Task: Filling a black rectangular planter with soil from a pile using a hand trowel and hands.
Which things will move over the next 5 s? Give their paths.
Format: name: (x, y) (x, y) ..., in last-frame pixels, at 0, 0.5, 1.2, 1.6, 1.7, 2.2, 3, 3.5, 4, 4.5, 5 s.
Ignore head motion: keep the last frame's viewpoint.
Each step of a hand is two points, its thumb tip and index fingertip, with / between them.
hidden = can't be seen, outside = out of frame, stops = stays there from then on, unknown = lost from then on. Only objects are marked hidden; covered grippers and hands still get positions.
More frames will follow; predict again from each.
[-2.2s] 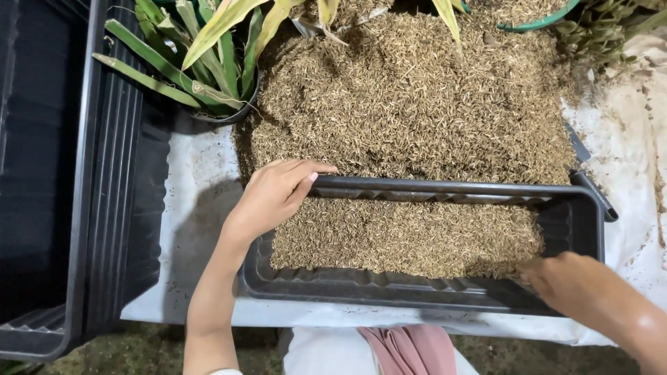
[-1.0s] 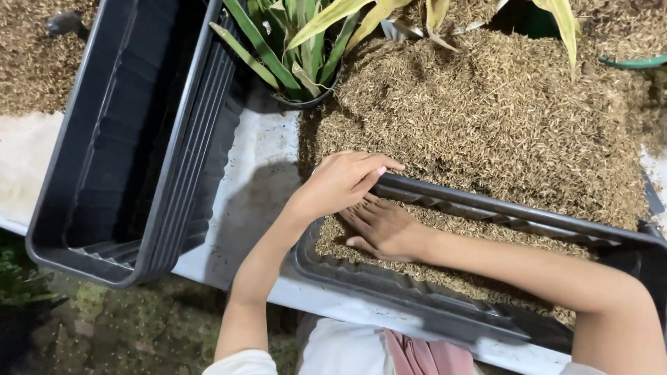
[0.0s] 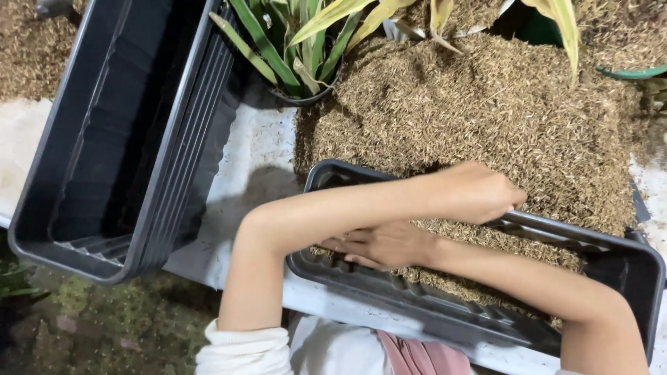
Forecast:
left hand: (505, 198)/(506, 203) (503, 202)/(512, 204) (503, 196)/(501, 196) (500, 202)/(496, 202) (501, 202)/(497, 202) (499, 202)/(495, 200) (495, 205)/(490, 201) (495, 206)/(491, 204) (496, 208)/(493, 205) (493, 212)/(492, 207) (487, 216)/(494, 208)
right hand: (348, 264)/(338, 251) (353, 257)/(350, 245) (350, 257)/(345, 238) (350, 258)/(330, 246) (352, 260)/(338, 251) (353, 242)/(347, 231) (386, 255)/(367, 232) (405, 266)/(377, 238) (408, 268)/(378, 242) (409, 272)/(379, 246) (431, 266)/(418, 250)

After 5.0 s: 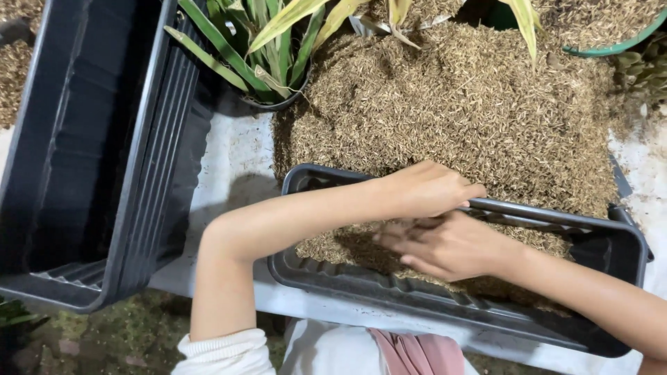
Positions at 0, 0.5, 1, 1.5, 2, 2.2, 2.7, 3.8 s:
black rectangular planter: (454, 257) (422, 256) stops
left hand: (461, 202)/(468, 194) (430, 193)/(440, 190) (428, 192)/(441, 189) (430, 193)/(448, 185) (449, 183)/(458, 175) (459, 242)/(460, 243) (446, 272)/(474, 250) (491, 280)/(514, 264)
right hand: (411, 258)/(398, 243) (411, 266)/(389, 243) (406, 274)/(377, 247) (405, 269)/(376, 242) (481, 248)/(502, 264) (533, 245)/(536, 271) (529, 236)/(492, 242) (522, 218)/(485, 215)

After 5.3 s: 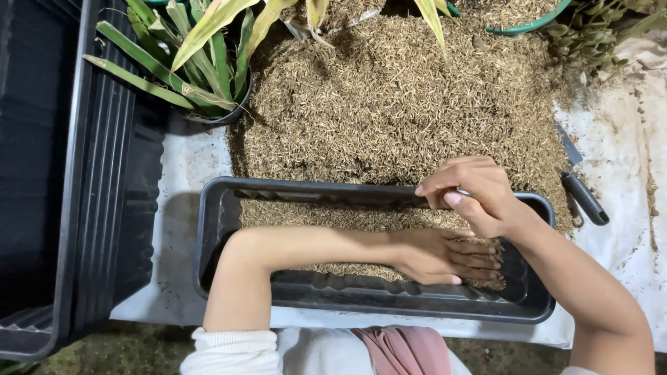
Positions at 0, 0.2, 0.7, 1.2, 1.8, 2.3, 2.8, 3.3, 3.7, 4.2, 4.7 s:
left hand: (460, 280)/(495, 274) (465, 269)/(504, 262) (461, 257)/(478, 242) (460, 269)/(494, 255) (459, 274)/(494, 267) (462, 283)/(496, 280) (458, 262)/(490, 250) (467, 257)/(486, 236) (468, 259)/(476, 240) (459, 273)/(492, 262) (463, 279)/(498, 277)
right hand: (449, 191)/(419, 192) (449, 190)/(420, 190) (450, 189)/(421, 191) (450, 190)/(422, 192) (449, 189)/(421, 192) (448, 188)/(418, 190) (441, 178)/(420, 184) stops

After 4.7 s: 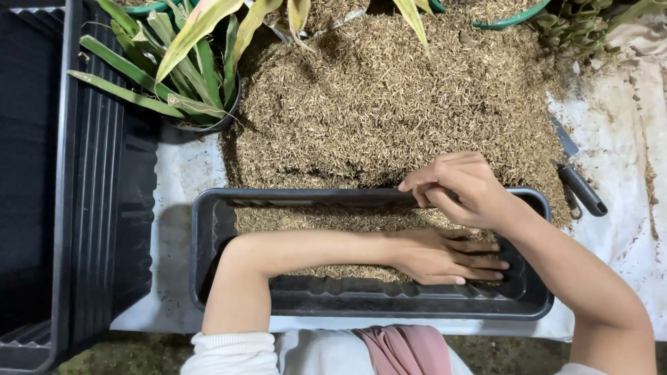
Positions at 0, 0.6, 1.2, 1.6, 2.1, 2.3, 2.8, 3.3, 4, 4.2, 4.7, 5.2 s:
left hand: (462, 277)/(497, 274) (438, 272)/(474, 258) (447, 253)/(477, 235) (447, 255)/(480, 236) (434, 256)/(469, 240) (433, 254)/(469, 238) (433, 267)/(471, 249) (438, 270)/(475, 253) (468, 252)/(474, 232) (474, 249)/(488, 226) (477, 245)/(478, 231) (470, 261)/(492, 237)
right hand: (429, 180)/(406, 185) (428, 179)/(402, 184) (427, 174)/(405, 179) (428, 173)/(405, 176) (428, 173)/(407, 175) (429, 171)/(408, 171) (429, 167)/(407, 163) (430, 165)/(406, 161) (422, 174)/(400, 173) (422, 175)/(401, 174) stops

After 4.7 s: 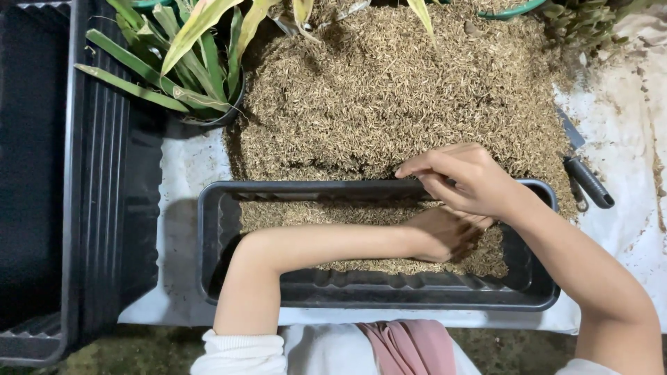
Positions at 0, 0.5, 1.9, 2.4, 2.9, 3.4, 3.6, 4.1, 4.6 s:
left hand: (480, 241)/(481, 227) (473, 257)/(496, 232) (468, 274)/(502, 270) (466, 272)/(502, 267) (458, 255)/(489, 241) (472, 236)/(488, 223) (478, 240)/(485, 226) (463, 261)/(496, 248) (462, 271)/(499, 263)

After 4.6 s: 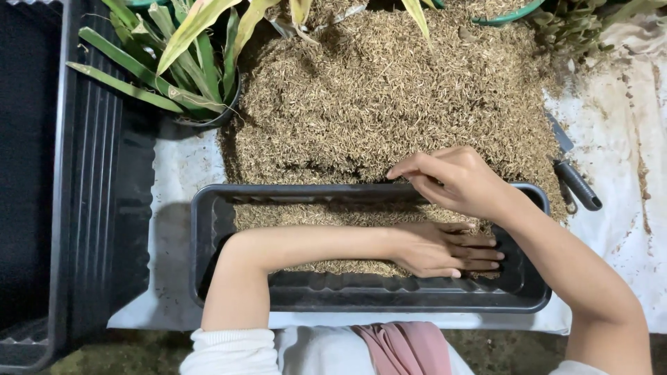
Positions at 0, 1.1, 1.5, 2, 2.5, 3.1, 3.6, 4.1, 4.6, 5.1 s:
black rectangular planter: (371, 248) (371, 248) (371, 248) (381, 250) (390, 250) (405, 248) stops
left hand: (458, 272)/(493, 264) (451, 251)/(467, 242) (361, 210)/(360, 207) (337, 186)/(340, 184) (348, 181)/(350, 179) (367, 184)/(366, 184) (371, 178)/(364, 185) (374, 172)/(371, 178) (372, 175)/(368, 181) (376, 177)/(371, 177)
right hand: (415, 176)/(394, 175) (426, 163)/(402, 163) (411, 205)/(396, 211) (394, 238)/(377, 228) (372, 263)/(343, 237) (343, 263)/(321, 235) (309, 265)/(299, 234) (285, 269)/(284, 241) (294, 272)/(271, 267) (314, 267)/(285, 258)

